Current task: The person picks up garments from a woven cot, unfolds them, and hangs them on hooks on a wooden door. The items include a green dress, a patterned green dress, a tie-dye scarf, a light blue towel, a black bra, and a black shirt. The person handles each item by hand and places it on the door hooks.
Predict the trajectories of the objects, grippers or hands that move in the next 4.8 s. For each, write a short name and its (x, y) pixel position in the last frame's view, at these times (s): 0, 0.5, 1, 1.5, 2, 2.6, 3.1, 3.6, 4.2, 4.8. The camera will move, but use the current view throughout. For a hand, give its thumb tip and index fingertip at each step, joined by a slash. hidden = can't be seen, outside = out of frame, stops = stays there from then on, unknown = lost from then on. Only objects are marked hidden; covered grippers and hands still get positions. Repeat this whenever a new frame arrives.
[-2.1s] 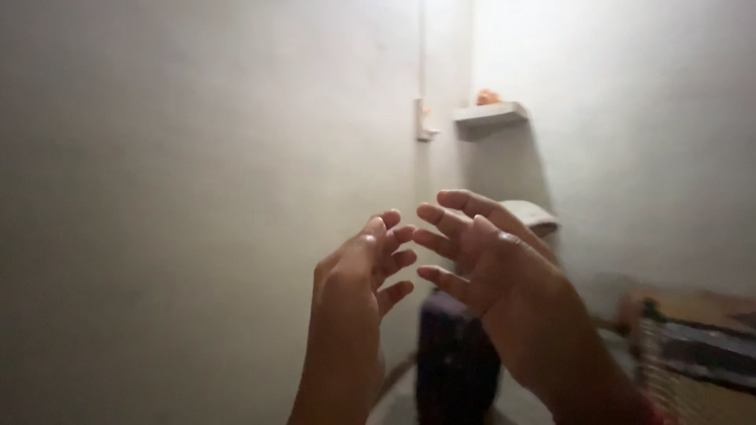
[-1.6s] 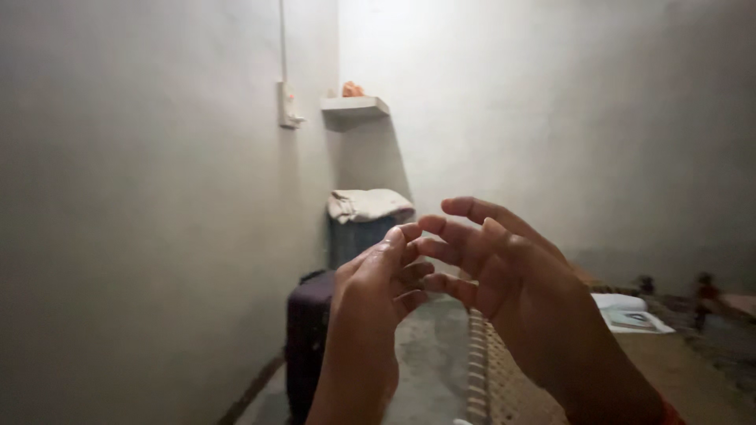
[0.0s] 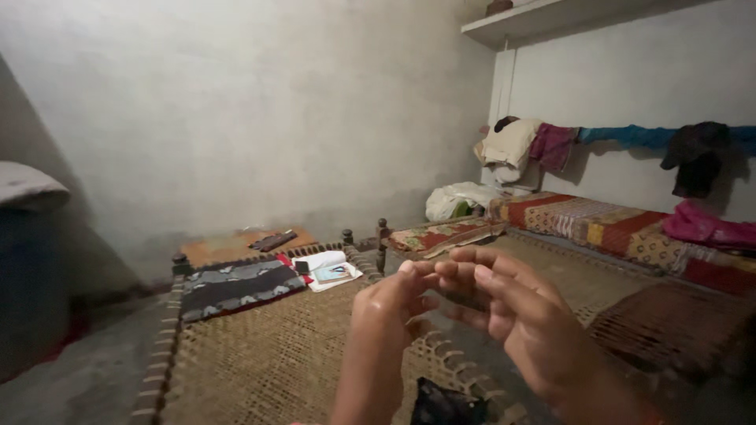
black bra: (449, 405) (449, 405) (449, 405) (449, 405) (449, 405) (449, 405) (449, 405) (436, 410) (435, 415) (431, 406)
left hand: (407, 263)/(437, 266) (472, 262)/(484, 267) (432, 282)/(447, 289) (413, 325)/(424, 334) (407, 371)/(418, 381) (418, 404)/(426, 413) outside outside outside outside
right hand: (486, 267)/(456, 259) (521, 266)/(498, 264) (465, 286)/(450, 281) (433, 316)/(423, 316) (425, 359)/(420, 366) (443, 417)/(439, 421) outside outside outside (451, 424)/(453, 421)

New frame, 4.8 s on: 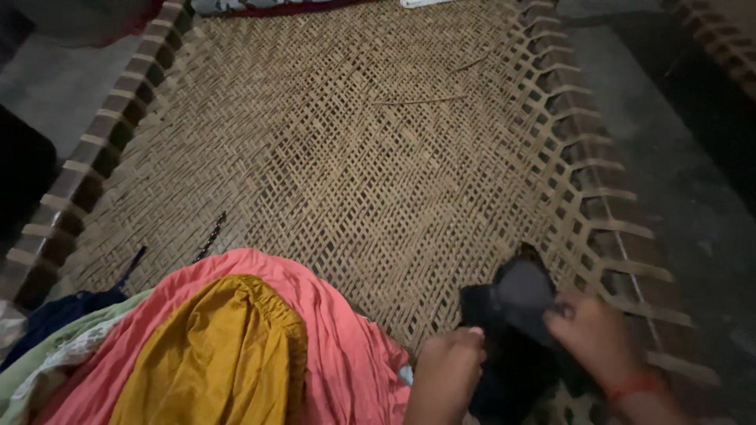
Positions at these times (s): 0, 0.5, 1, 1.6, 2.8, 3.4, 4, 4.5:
black bra: (523, 313) (555, 397) hidden hidden hidden hidden hidden hidden
left hand: (477, 335)/(484, 357) (519, 322)/(492, 284) (322, 329)/(349, 318) unknown
right hand: (552, 320)/(560, 307) (538, 289)/(511, 286) (421, 231)/(371, 205) unknown

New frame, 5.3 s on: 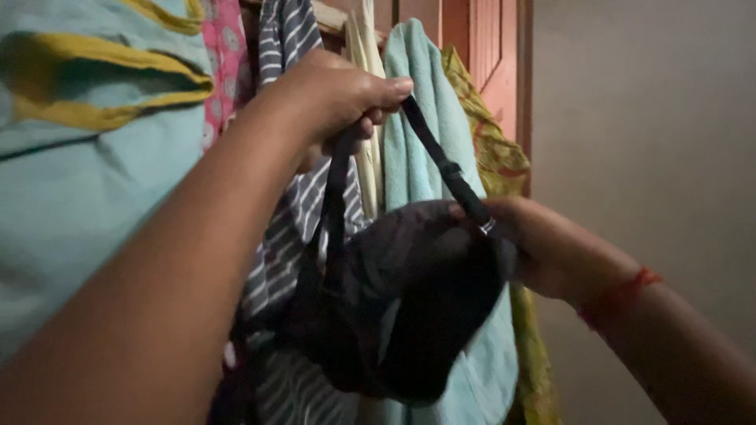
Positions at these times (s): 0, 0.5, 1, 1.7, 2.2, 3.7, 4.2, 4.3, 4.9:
black bra: (396, 295) (346, 216) (373, 215) (369, 224) (360, 244) (325, 224) hidden hidden hidden
right hand: (468, 205)/(459, 215) (401, 187)/(396, 185) (411, 198)/(422, 169) (436, 247)/(422, 209) (431, 287)/(408, 268) (600, 182)/(618, 136) (734, 215)/outside outside outside

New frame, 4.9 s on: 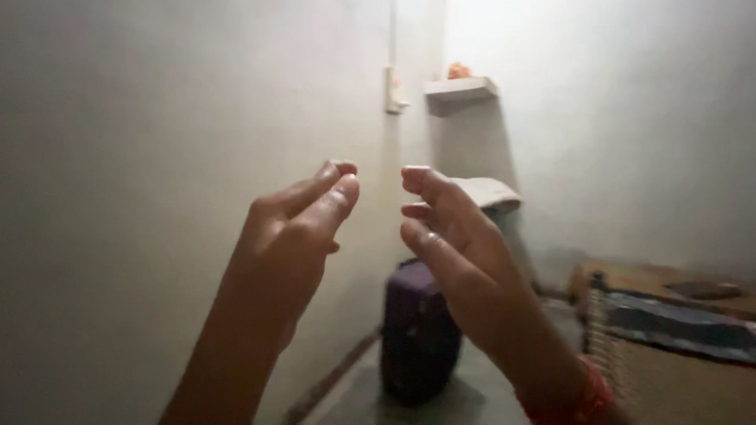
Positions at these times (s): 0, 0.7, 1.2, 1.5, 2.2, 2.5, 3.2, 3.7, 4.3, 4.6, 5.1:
left hand: (349, 182)/(351, 168) (586, 251)/(589, 240) outside outside outside outside outside outside outside outside outside
right hand: (411, 229)/(408, 181) (654, 275)/(637, 225) outside outside outside outside/(695, 416) outside outside outside outside outside

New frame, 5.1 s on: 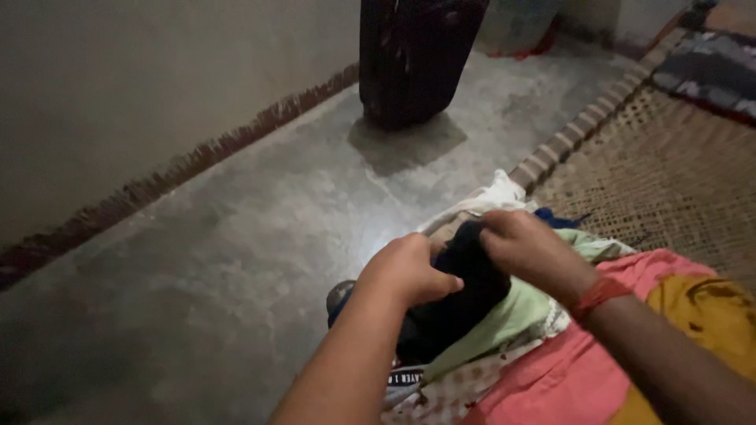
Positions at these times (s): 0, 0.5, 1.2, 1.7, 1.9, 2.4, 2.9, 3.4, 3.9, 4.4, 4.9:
black shirt: (461, 295) (542, 219) (600, 143) (702, 46) outside outside outside outside outside outside outside
left hand: (454, 288)/(444, 257) (570, 173)/(547, 167) outside (608, 184)/(560, 117) (638, 86)/(621, 97) outside outside outside outside outside unknown
right hand: (486, 236)/(478, 234) (573, 93)/(547, 102) (593, 103)/(584, 136) outside outside outside outside outside outside unknown

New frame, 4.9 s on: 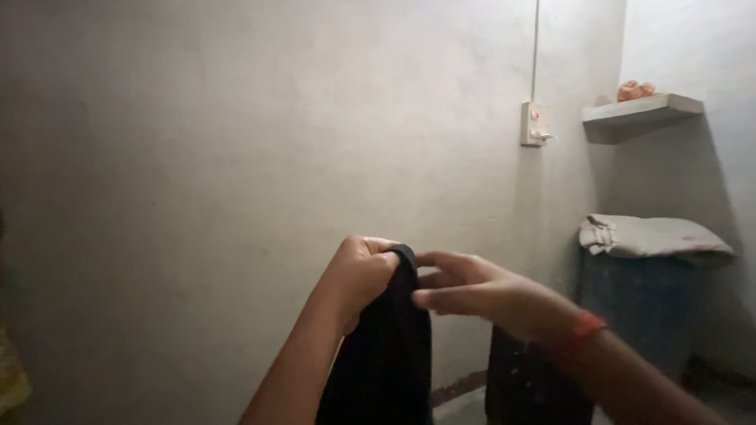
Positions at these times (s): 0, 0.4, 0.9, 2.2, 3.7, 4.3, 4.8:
black shirt: (380, 348) (445, 327) (403, 360) (324, 264) (149, 186) (61, 177) (42, 174)
left hand: (397, 263)/(415, 273) (420, 321)/(407, 315) (314, 275)/(335, 279) unknown
right hand: (432, 296)/(412, 273) (432, 225)/(421, 232) (388, 249)/(382, 262) outside outside outside (35, 33)/outside

